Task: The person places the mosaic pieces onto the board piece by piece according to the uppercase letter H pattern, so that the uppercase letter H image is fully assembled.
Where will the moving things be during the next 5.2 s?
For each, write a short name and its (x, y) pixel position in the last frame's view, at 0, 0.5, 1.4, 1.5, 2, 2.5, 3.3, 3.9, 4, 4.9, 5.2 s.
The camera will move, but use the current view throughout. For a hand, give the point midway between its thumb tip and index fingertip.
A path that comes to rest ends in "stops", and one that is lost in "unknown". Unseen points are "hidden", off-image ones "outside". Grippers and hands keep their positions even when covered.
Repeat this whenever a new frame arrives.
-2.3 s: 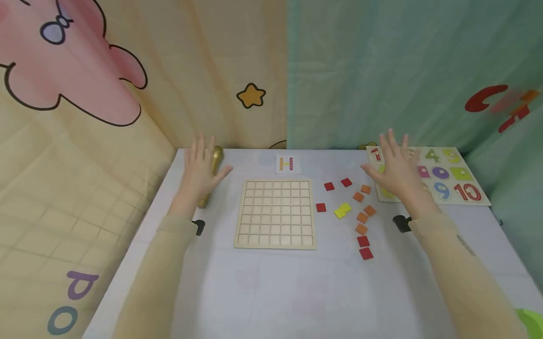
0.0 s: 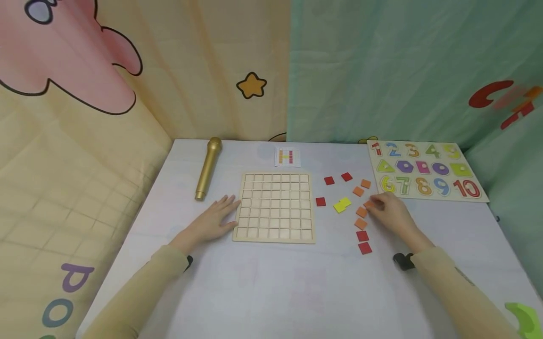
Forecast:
orange square tile: (368, 205) (369, 205) (319, 182) (304, 182) (263, 184) (258, 186) stops
orange square tile: (358, 191) (358, 191) (358, 191) (358, 191) (358, 191) (358, 191) (358, 191) (358, 191) (358, 191) (356, 190) (335, 184)
right hand: (368, 204) (369, 207) (317, 184) (302, 184) (260, 185) (256, 187) (269, 180) (351, 182) (356, 186) (353, 193) (333, 185)

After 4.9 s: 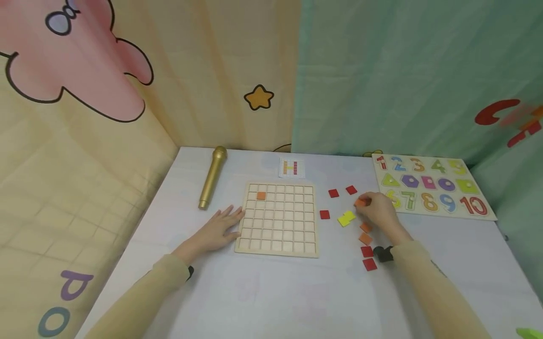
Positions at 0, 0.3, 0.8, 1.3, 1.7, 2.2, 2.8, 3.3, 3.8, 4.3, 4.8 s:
orange square tile: (361, 202) (339, 195) (290, 197) (263, 201) stops
right hand: (357, 205) (337, 197) (286, 198) (259, 202) (259, 204) (259, 205) (259, 201) (309, 191) (363, 207) (371, 217) (364, 224)

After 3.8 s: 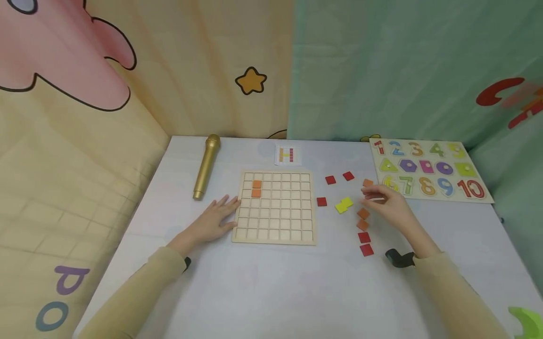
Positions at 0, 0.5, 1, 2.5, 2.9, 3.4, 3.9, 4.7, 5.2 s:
orange square tile: (363, 214) (363, 214) (364, 213) (312, 200) (272, 197) (257, 200) stops
right hand: (361, 196) (369, 205) (362, 213) (310, 203) (268, 200) (253, 203) (253, 203) (253, 202) (297, 197)

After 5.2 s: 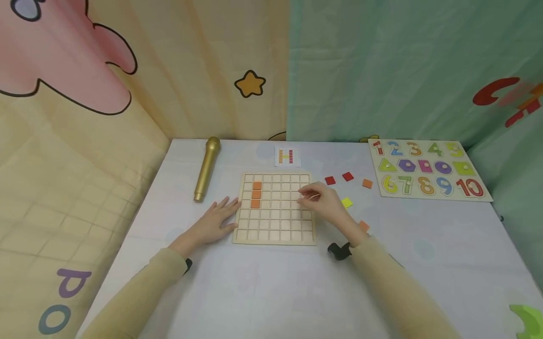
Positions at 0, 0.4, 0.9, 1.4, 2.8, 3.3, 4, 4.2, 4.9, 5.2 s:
orange square tile: (364, 226) (364, 226) (364, 226) (364, 226) (366, 226) (338, 211) (269, 208) (260, 209) (254, 211) (255, 211)
right hand: (297, 197) (354, 207) (373, 219) (369, 221) (364, 228) (335, 214) (266, 210) (256, 211) (251, 214) (251, 214)

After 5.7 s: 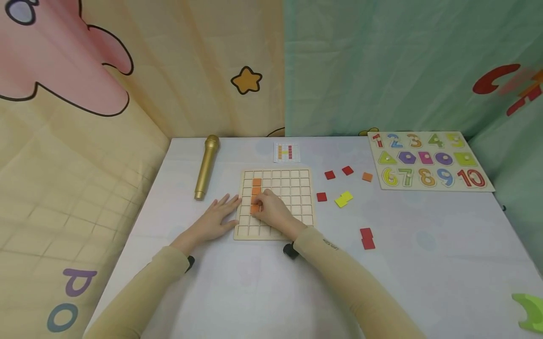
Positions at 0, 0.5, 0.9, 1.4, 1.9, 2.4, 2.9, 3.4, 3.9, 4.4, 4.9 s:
orange square tile: (367, 177) (367, 177) (367, 177) (367, 177) (367, 177) (366, 177) (366, 178) (351, 182) (296, 201) (258, 216) (253, 218)
right hand: (251, 211) (269, 192) (318, 168) (367, 163) (375, 169) (366, 176) (365, 179) (350, 183) (294, 204) (254, 218) (252, 220)

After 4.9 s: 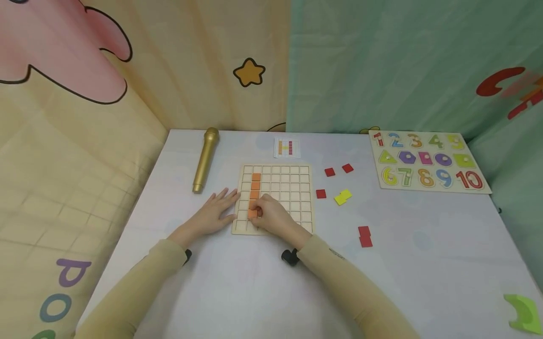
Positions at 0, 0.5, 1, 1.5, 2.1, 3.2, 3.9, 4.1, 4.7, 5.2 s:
yellow square tile: (346, 195) (346, 195) (346, 195) (346, 195) (346, 195) (346, 195) (347, 195) (349, 193) (320, 186) (279, 189)
right hand: (251, 216) (250, 216) (249, 216) (249, 216) (298, 195) (348, 192) (346, 196) (347, 196) (320, 189) (276, 192)

